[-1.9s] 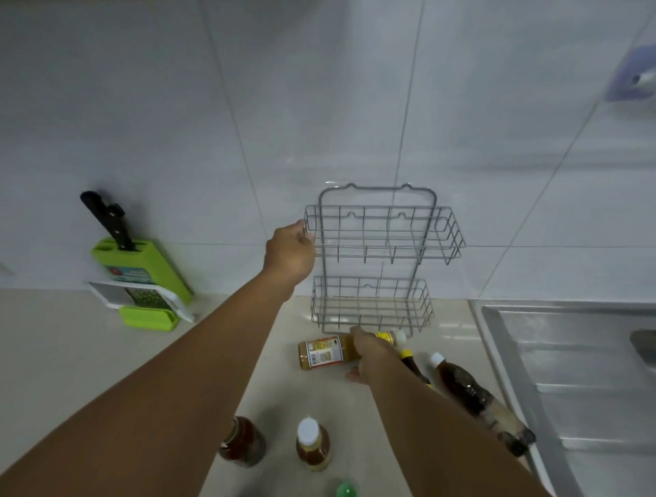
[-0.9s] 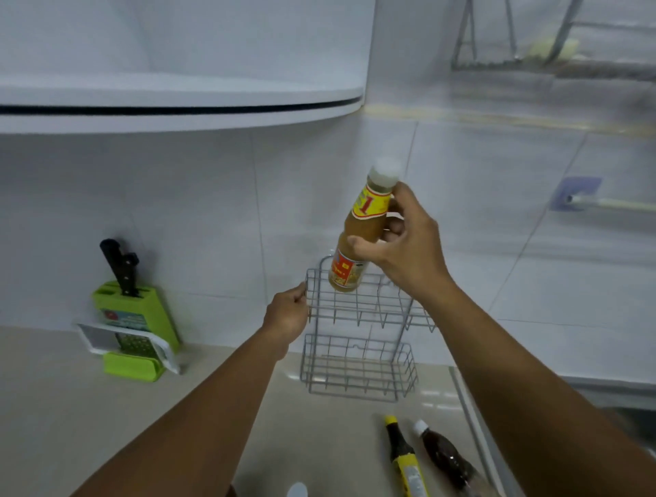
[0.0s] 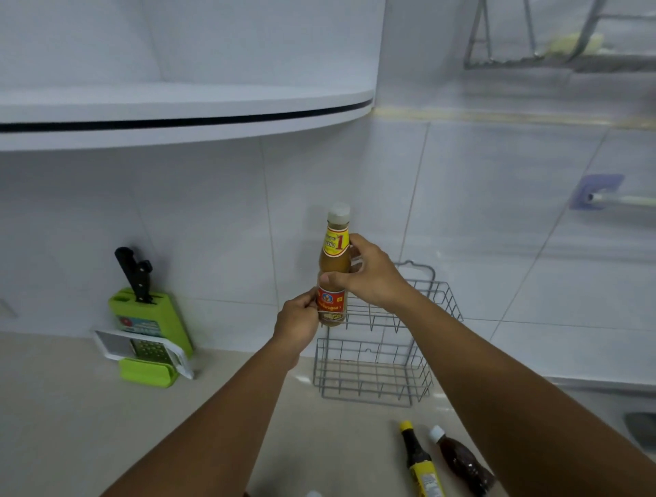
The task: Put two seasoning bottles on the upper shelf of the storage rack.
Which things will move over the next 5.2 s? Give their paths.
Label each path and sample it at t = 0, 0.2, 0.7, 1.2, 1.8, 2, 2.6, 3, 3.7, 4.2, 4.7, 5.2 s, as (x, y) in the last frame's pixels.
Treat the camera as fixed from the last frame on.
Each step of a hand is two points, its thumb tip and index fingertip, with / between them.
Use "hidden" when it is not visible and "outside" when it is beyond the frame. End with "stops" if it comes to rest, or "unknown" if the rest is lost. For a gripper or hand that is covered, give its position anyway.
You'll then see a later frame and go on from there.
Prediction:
yellow-capped Maggi sauce bottle: (421, 466) (421, 466) (421, 466) outside (475, 481) (486, 402) (403, 273) (393, 289) (377, 287) (375, 287) (363, 287) (363, 286)
white-capped brown fish sauce bottle: (468, 467) (468, 467) (468, 467) (487, 487) (489, 478) (499, 404) (426, 257) (409, 276) (400, 281) (396, 281) (389, 282) (389, 281)
left hand: (313, 302)/(318, 287) (313, 302)/(318, 287) (313, 325)/(316, 334) (436, 451)/(422, 452) (471, 463)/(443, 436) (474, 376)/(456, 357) (415, 275)/(386, 245) (397, 255)/(383, 270) (390, 252)/(373, 242) (390, 267)/(384, 242) (386, 264)/(361, 255) (394, 270)/(362, 236)
right hand: (323, 277)/(333, 243) (326, 283)/(330, 248) (345, 288)/(362, 242) (461, 456)/(465, 431) (468, 470)/(474, 458) (472, 387)/(483, 371) (414, 266)/(426, 244) (401, 289)/(411, 263) (396, 293)/(402, 267) (392, 293)/(400, 267) (386, 298)/(396, 269) (386, 301)/(401, 264)

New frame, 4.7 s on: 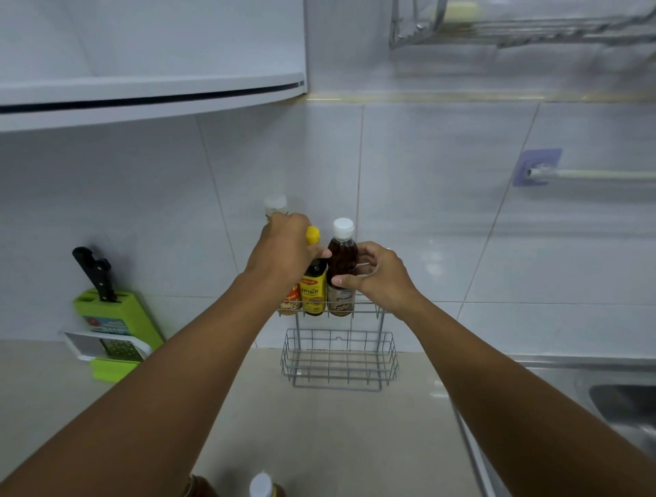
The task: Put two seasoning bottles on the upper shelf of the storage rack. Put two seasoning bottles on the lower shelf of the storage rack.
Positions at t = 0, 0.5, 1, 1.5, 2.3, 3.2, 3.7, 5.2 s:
gold-capped red sauce bottle: (200, 488) (200, 488) (200, 488) outside (94, 484) (239, 360) (279, 358) (288, 348)
left hand: (329, 248)/(306, 241) (335, 253)/(305, 222) (150, 380)/(176, 367) outside/(182, 490) outside/(145, 483) (241, 383)/(238, 338) (275, 397)/(270, 326) (262, 380)/(272, 363)
right hand: (335, 283)/(347, 254) (334, 286)/(353, 249) (223, 396)/(213, 373) outside/(166, 478) (140, 355)/(158, 368) (296, 282)/(294, 323) (275, 357)/(284, 342) (276, 351)/(304, 330)

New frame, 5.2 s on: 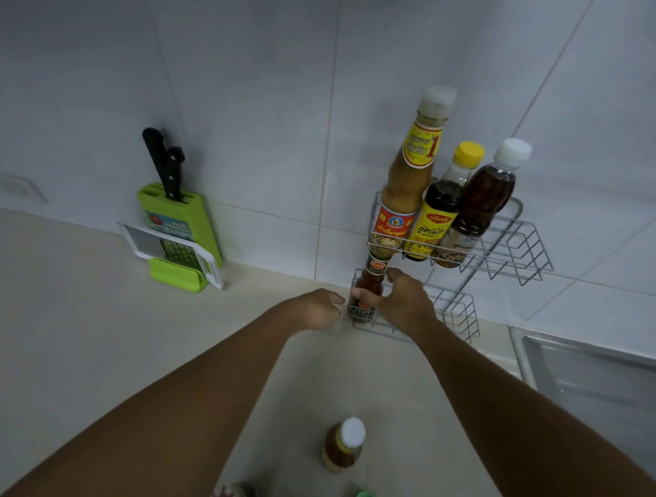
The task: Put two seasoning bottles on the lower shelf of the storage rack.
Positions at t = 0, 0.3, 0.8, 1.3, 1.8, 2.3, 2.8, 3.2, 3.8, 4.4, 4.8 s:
small yellow-labelled chili sauce bottle: (343, 445) (343, 445) (354, 407) (439, 341) (452, 346) (456, 333) (414, 297) (394, 297) stops
green bottle cap: (364, 494) (364, 494) (364, 494) (364, 494) (364, 494) (364, 494) (364, 494) (364, 494) (364, 494) outside outside
left hand: (335, 316)/(341, 301) (309, 336)/(324, 320) (357, 495)/(375, 392) (419, 420)/(436, 339) (429, 405)/(440, 343) (445, 391)/(414, 311) (373, 327)/(358, 300) (371, 327)/(368, 304) (357, 389)/(376, 358) outside outside
right hand: (355, 290)/(382, 273) (335, 363)/(344, 332) (382, 410)/(383, 393) (559, 321)/(547, 349) (554, 326)/(548, 366) (475, 331)/(463, 325) (416, 298)/(425, 287) (390, 292)/(401, 291) (415, 358)/(409, 333) outside outside

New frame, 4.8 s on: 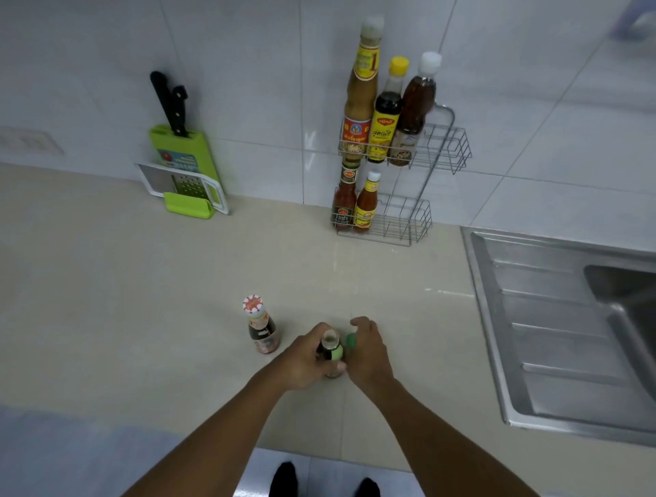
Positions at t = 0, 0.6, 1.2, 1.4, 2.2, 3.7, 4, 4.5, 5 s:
small green-labelled dark sauce bottle: (331, 354) (347, 321) (379, 265) (380, 284) (400, 219) (382, 216) stops
green bottle cap: (351, 340) (384, 294) (412, 244) (412, 249) (433, 190) (390, 196) stops
dark sauce bottle with red-and-white cap: (261, 326) (261, 326) (261, 326) (261, 326) (261, 326) (261, 326) (261, 326) (261, 326) (262, 312)
left hand: (346, 370)/(340, 348) (376, 339)/(380, 311) (404, 286)/(390, 260) (401, 308)/(412, 278) (399, 244)/(385, 186) (350, 217)/(334, 201) (333, 219)/(326, 205) (230, 303)/(254, 291) (275, 342)/(271, 320)
right hand: (348, 350)/(351, 325) (388, 307)/(366, 282) (399, 201)/(418, 271) (401, 210)/(383, 214) (406, 181)/(410, 202) (384, 217)/(391, 197) (400, 228)/(408, 205) (307, 311)/(293, 286) (252, 315)/(262, 312)

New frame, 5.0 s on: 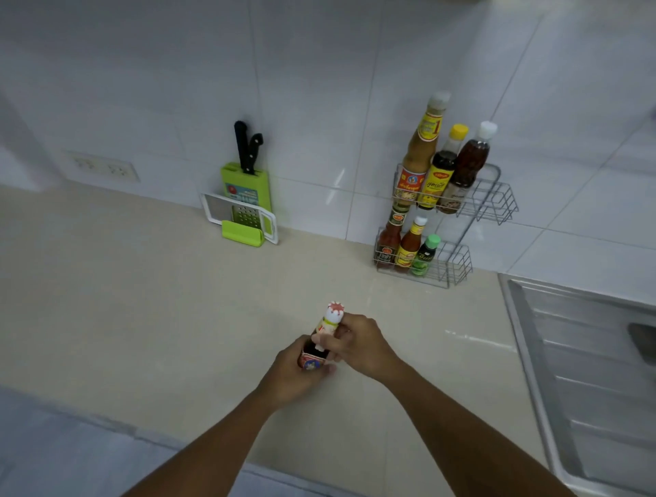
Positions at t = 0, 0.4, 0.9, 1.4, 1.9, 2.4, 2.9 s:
dark sauce bottle with red-and-white cap: (320, 339) (359, 343) (403, 313) (452, 261) (485, 243) (454, 247) (448, 249)
left hand: (330, 370)/(326, 348) (362, 368)/(373, 348) (413, 335)/(418, 317) (447, 283)/(439, 251) (387, 259)/(378, 244) stops
right hand: (314, 342)/(321, 339) (395, 280)/(381, 282) (447, 262)/(432, 271) (456, 243)/(453, 255) (473, 243)/(484, 236) (448, 244)/(459, 239) (443, 253)/(452, 243)

